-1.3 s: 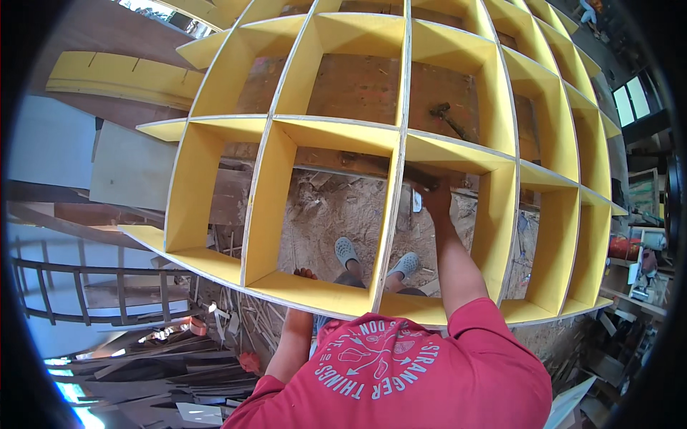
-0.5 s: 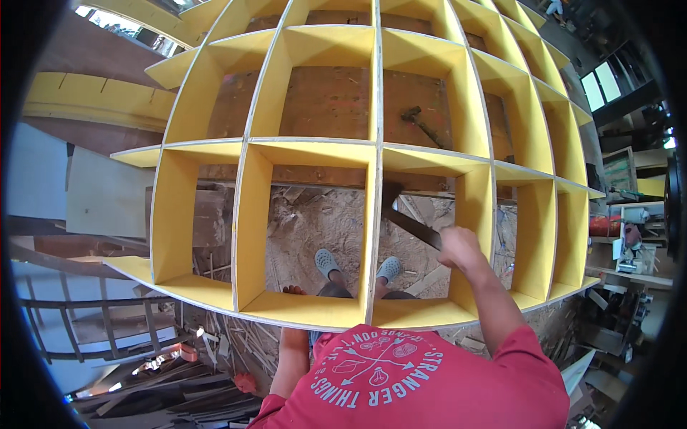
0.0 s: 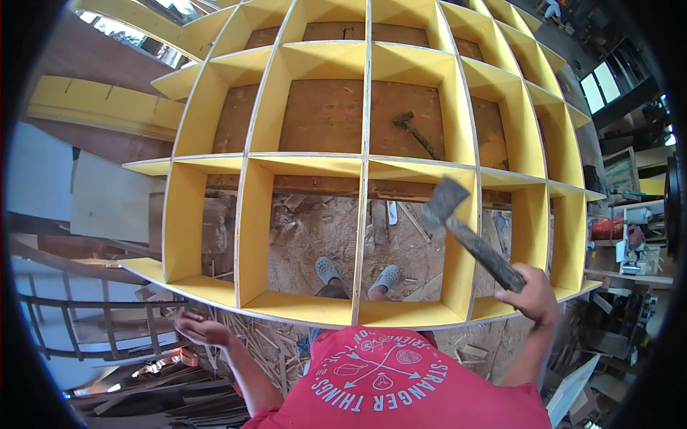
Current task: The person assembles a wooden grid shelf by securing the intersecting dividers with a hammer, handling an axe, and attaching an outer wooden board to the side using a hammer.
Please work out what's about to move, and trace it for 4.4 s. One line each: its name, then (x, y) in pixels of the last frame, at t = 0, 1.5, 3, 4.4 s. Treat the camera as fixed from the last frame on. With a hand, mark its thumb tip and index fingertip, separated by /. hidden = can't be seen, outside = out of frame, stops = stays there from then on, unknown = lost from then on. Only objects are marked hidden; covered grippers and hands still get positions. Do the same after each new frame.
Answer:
axe with dark wooden handle: (468, 238) (292, 230) (197, 263) (212, 262)
small ball-peen hammer: (416, 134) (425, 131) (248, 155) (255, 167)
left hand: (179, 321)/(187, 310) (311, 236)/(303, 243) (207, 276)/(206, 279) (220, 274)/(218, 278)
right hand: (498, 298)/(506, 285) (442, 153)/(445, 155) (274, 188)/(267, 158) (273, 201)/(272, 172)

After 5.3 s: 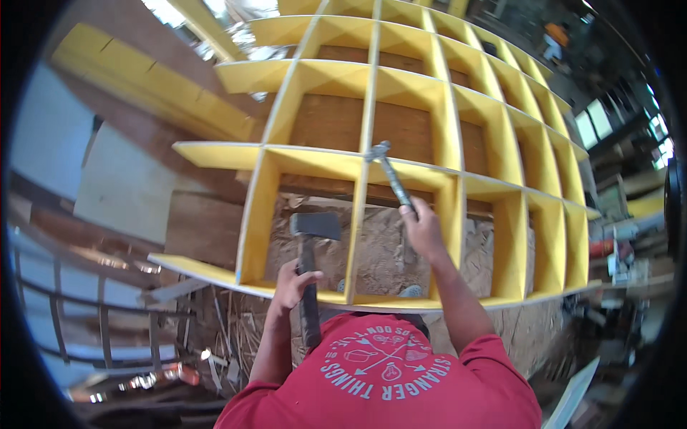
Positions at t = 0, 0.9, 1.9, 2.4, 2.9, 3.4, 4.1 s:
axe with dark wooden handle: (306, 257) (417, 276) (508, 244) (495, 233) (471, 234) (440, 225) (464, 203)
small ball-peen hammer: (392, 178) (452, 178) (495, 230) (489, 220) (476, 231) (442, 224) (492, 181)
left hand: (319, 272)/(313, 275) (428, 297)/(420, 296) (514, 250)/(509, 255) (481, 239)/(474, 237) (429, 241)/(431, 239) (453, 245)/(454, 244) (473, 224)/(470, 224)
right hand: (405, 206)/(409, 198) (479, 213)/(483, 192) (502, 292)/(508, 270) (490, 271)/(500, 261) (470, 277)/(486, 263) (446, 270)/(458, 251) (519, 207)/(521, 205)

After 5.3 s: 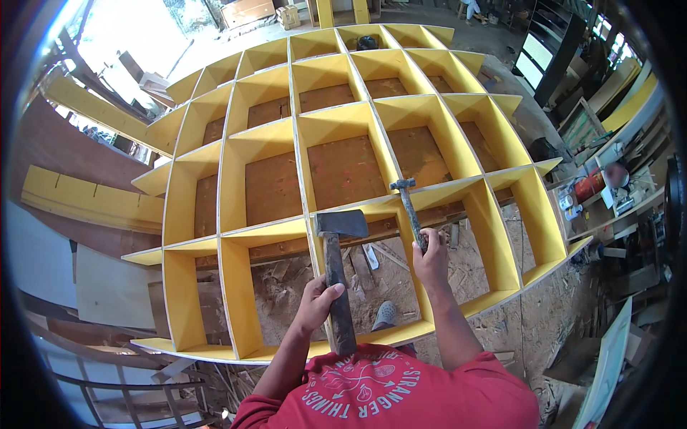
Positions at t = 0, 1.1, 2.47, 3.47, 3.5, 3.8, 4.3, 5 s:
axe with dark wooden handle: (335, 266) (365, 221) (340, 171) (327, 172) (335, 168) (326, 168) stops
small ball-peen hammer: (411, 212) (417, 212) (417, 212) (417, 212) (417, 212) (417, 212) (414, 206) (508, 276)
left hand: (340, 286)/(343, 288) (377, 260)/(374, 254) (338, 305)/(337, 312) (343, 305)/(340, 310) (344, 302)/(342, 308) (333, 298)/(338, 301) (332, 289)/(338, 291) (323, 262)/(331, 255)
right hand: (416, 246)/(424, 233) (357, 300)/(358, 290) (349, 188)/(351, 186) (327, 164)/(332, 154) (328, 159)/(334, 147) (347, 162)/(355, 146) (418, 234)/(428, 228) (503, 309)/(498, 313)

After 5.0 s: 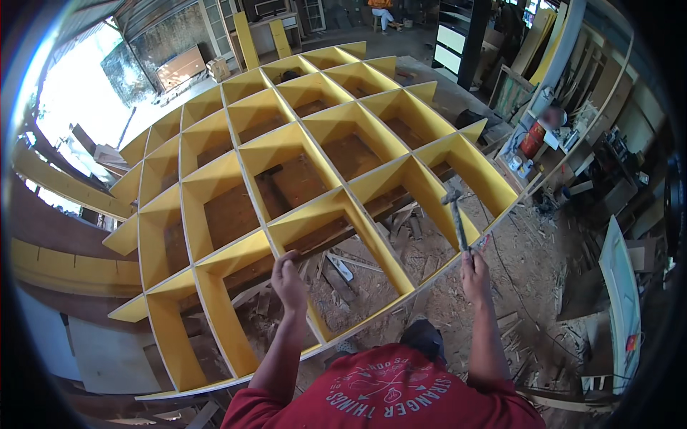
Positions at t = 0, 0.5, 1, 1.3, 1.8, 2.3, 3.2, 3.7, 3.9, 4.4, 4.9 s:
small ball-peen hammer: (459, 228) (467, 178) (399, 125) (371, 114) (363, 107) (399, 108) (427, 142) (430, 139) (428, 127) (402, 112) (382, 100)
small nail: hidden hidden hidden hidden hidden hidden (405, 154) (379, 127) (370, 119) (350, 102) (350, 101)
left hand: (286, 262)/(291, 254) (443, 216)/(432, 217) (423, 171)/(406, 172) (423, 176)/(413, 175) (422, 179)/(408, 173) (411, 172)/(406, 171) (405, 155)/(401, 152) (366, 122)/(362, 121) (349, 106)/(346, 106) (352, 100)/(349, 100) (352, 98)/(348, 98)
right hand: (464, 255)/(462, 261) (488, 199)/(487, 199) (419, 133)/(422, 137) (385, 112)/(391, 117) (378, 109)/(383, 112) (413, 116)/(418, 124) (451, 148)/(448, 153) (450, 147)/(447, 152) (445, 137)/(442, 140) (415, 119)/(415, 124) (394, 108)/(399, 117)

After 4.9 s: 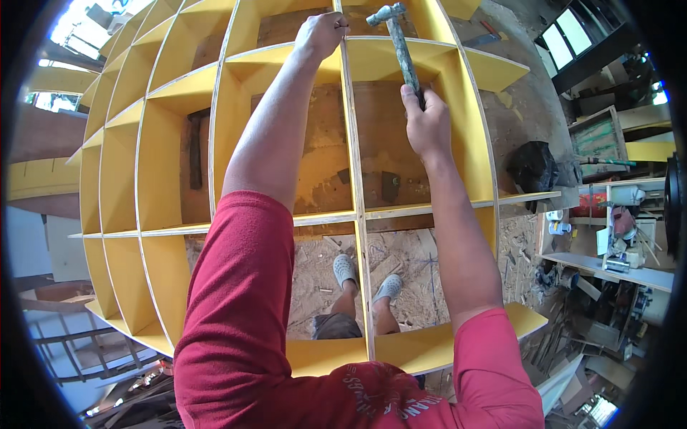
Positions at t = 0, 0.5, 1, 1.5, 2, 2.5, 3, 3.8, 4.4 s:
small ball-peen hammer: (404, 54) (392, 44) (389, 52) (385, 57) (396, 53) (437, 45) (379, 58) (395, 53) (367, 57)
left hand: (349, 28)/(344, 26) (352, 35)/(348, 32) (353, 35)/(351, 34) (355, 33)/(351, 36) (312, 60)/(314, 27) (313, 64)/(316, 27) stops
right hand: (404, 86)/(410, 107) (392, 74)/(391, 90) (388, 79)/(388, 89) (384, 83)/(385, 94) (393, 82)/(387, 99) (411, 74)/(398, 86) (379, 89)/(385, 101) (383, 85)/(381, 103) (367, 86)/(374, 102)

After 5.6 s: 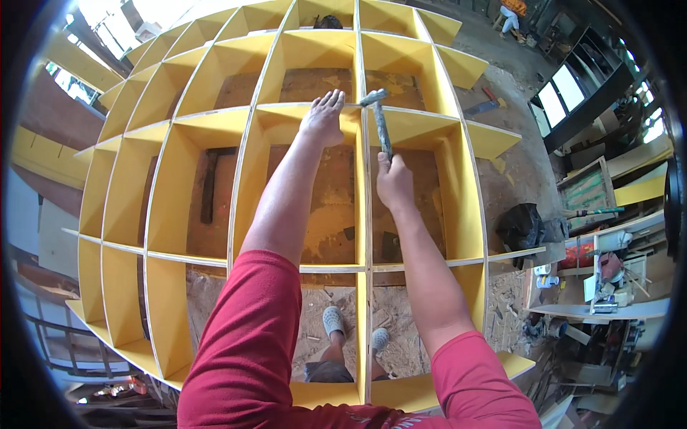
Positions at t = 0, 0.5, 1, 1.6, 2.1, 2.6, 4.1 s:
small ball-peen hammer: (382, 127) (411, 111) (393, 106) (400, 102) (384, 114) (380, 112) (493, 353)
right hand: (385, 153)/(389, 168) (392, 145)/(391, 159) (385, 144)/(392, 155) (396, 136)/(400, 147) (397, 135)/(409, 140) (395, 134)/(408, 143) (479, 379)/(474, 381)

